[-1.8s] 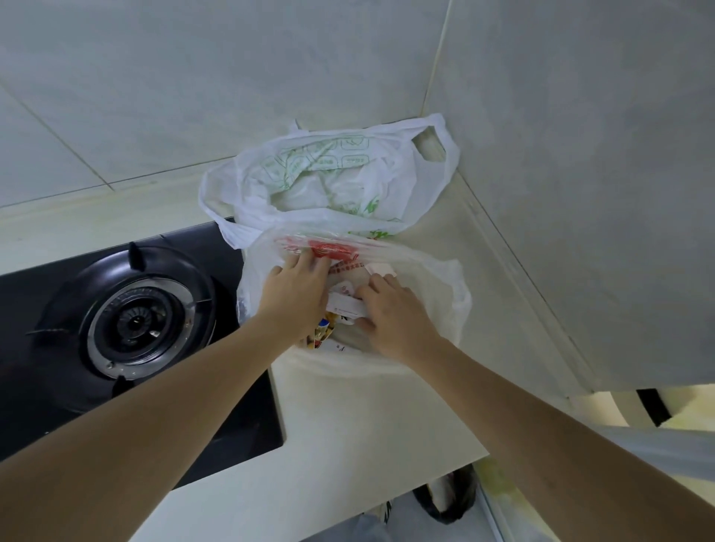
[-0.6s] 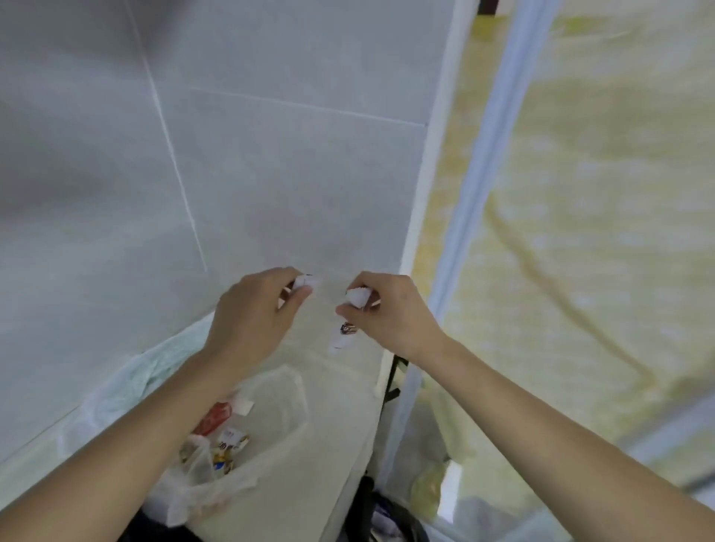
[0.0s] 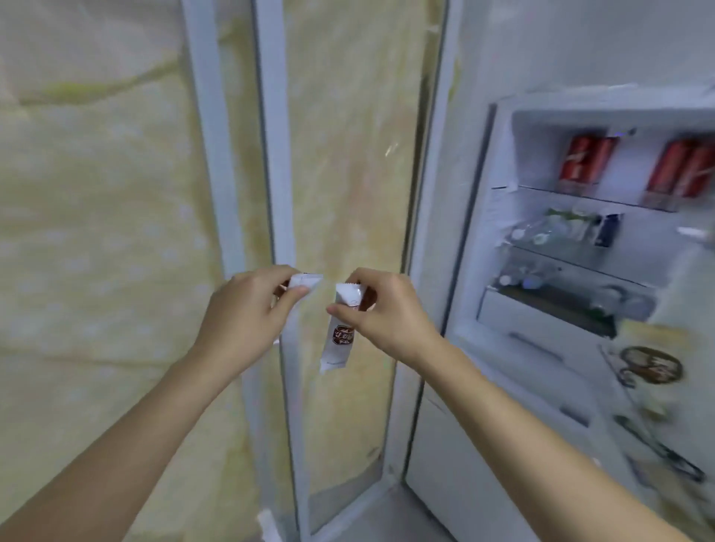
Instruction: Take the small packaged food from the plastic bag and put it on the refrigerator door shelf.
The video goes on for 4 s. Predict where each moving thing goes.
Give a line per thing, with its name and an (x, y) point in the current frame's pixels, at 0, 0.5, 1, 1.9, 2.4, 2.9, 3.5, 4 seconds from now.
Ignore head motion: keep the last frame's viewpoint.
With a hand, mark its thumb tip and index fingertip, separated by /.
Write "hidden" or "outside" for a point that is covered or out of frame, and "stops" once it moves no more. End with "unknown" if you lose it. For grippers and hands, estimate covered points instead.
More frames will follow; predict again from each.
white sachet with brown logo: (301, 285) (620, 298) (658, 341) hidden hidden hidden hidden hidden
white sachet with brown logo: (342, 326) (668, 333) (675, 387) hidden hidden hidden hidden hidden
left hand: (307, 282)/(302, 294) (618, 290)/(616, 293) (663, 333)/(668, 333) (485, 300)/(483, 284) (181, 383)/(164, 347) unknown
right hand: (331, 308)/(348, 303) (655, 316)/(676, 322) (676, 376)/(693, 387) (515, 310)/(521, 298) (216, 382)/(221, 337) outside outside outside

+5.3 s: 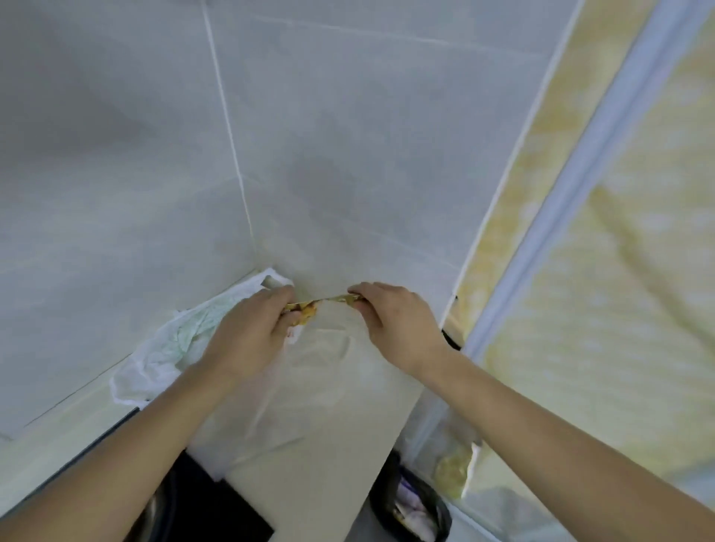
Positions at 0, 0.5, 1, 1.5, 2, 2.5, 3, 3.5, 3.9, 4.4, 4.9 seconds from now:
translucent plastic bag with red print: (274, 397) (282, 392) (308, 392) (308, 392) (308, 392) (308, 392) (308, 392) (308, 392) (308, 392) (308, 392) (297, 393)
gold snack packet: (299, 311) (350, 281) (714, 283) hidden hidden hidden hidden hidden hidden hidden hidden
gold snack packet: (342, 298) (544, 322) outside hidden hidden hidden hidden hidden hidden hidden hidden
left hand: (295, 311)/(286, 318) (343, 281)/(338, 287) (710, 281)/(702, 291) unknown
right hand: (357, 296)/(350, 290) (562, 326)/(543, 319) outside unknown

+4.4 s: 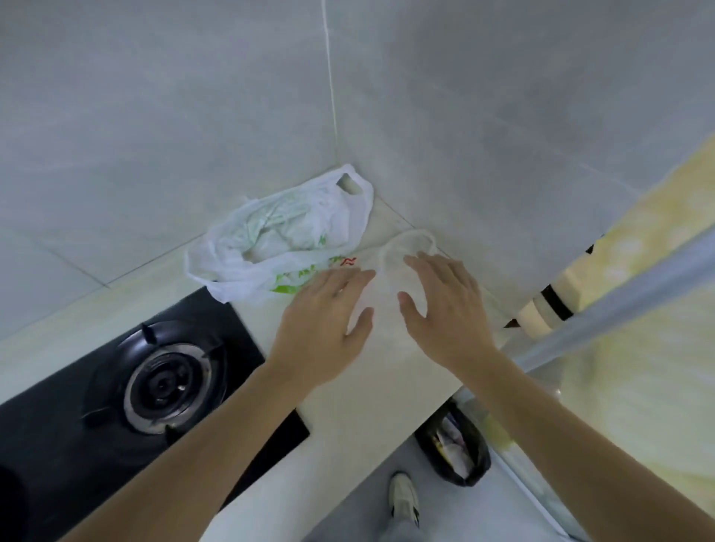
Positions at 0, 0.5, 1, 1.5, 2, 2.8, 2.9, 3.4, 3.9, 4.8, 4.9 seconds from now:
translucent plastic bag with red print: (374, 313) (356, 310) (332, 315) (317, 328) (317, 311) (327, 320) (325, 317) (329, 307) stops
gold snack packet: hidden hidden hidden hidden (290, 307) (290, 307) (290, 307) (290, 307) (314, 298) hidden hidden
white sachet with brown logo: hidden hidden (333, 342) (333, 342) (333, 342) (333, 342) (333, 342) (333, 342) (330, 335) outside hidden
left hand: (368, 307)/(370, 274) (420, 306)/(398, 331) (297, 335)/(290, 341) (250, 392)/(268, 361) (252, 335)/(247, 337) (287, 363)/(276, 314) (281, 353)/(277, 316) (306, 328)/(313, 304) (310, 321)/(311, 303) outside unknown
right hand: (404, 294)/(411, 262) (437, 289)/(425, 271) (380, 309)/(356, 290) (361, 280)/(352, 298) (380, 319)/(344, 276) (383, 315)/(352, 267) (375, 301)/(353, 269) (352, 353)/(335, 330) (348, 325)/(339, 320) outside unknown

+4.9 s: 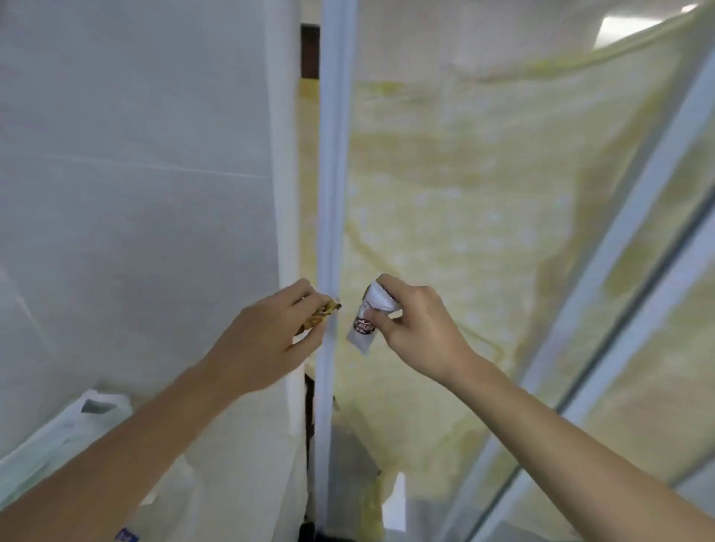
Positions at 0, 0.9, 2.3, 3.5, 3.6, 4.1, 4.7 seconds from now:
small butter cup with blue lid: (125, 535) (125, 535) (125, 535) (125, 535) (125, 535) (115, 533) outside
small white butter cup: (138, 502) (138, 502) (138, 502) (138, 502) (138, 502) (137, 509) (115, 506)

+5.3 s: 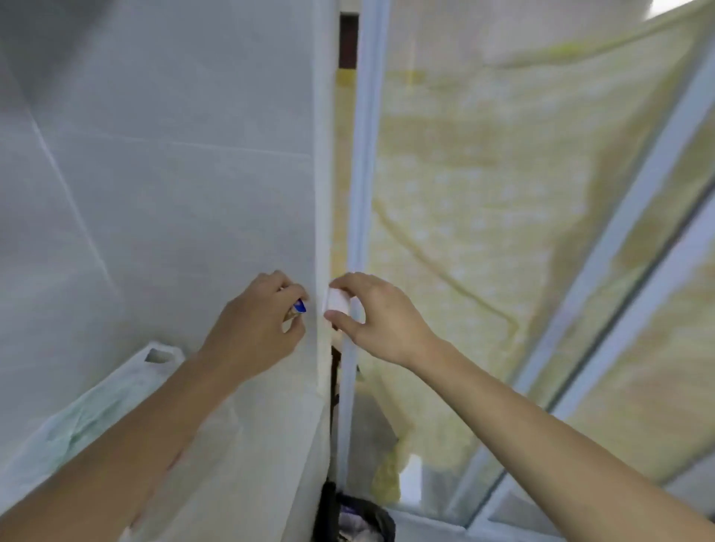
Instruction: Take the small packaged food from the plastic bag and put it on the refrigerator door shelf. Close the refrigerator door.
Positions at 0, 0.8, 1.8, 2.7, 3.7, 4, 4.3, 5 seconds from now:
small butter cup with blue lid: (296, 308) outside hidden hidden hidden hidden hidden hidden
small white butter cup: (337, 303) outside hidden hidden hidden hidden hidden hidden
left hand: (297, 315)/(307, 302) outside unknown
right hand: (328, 310)/(333, 288) outside unknown

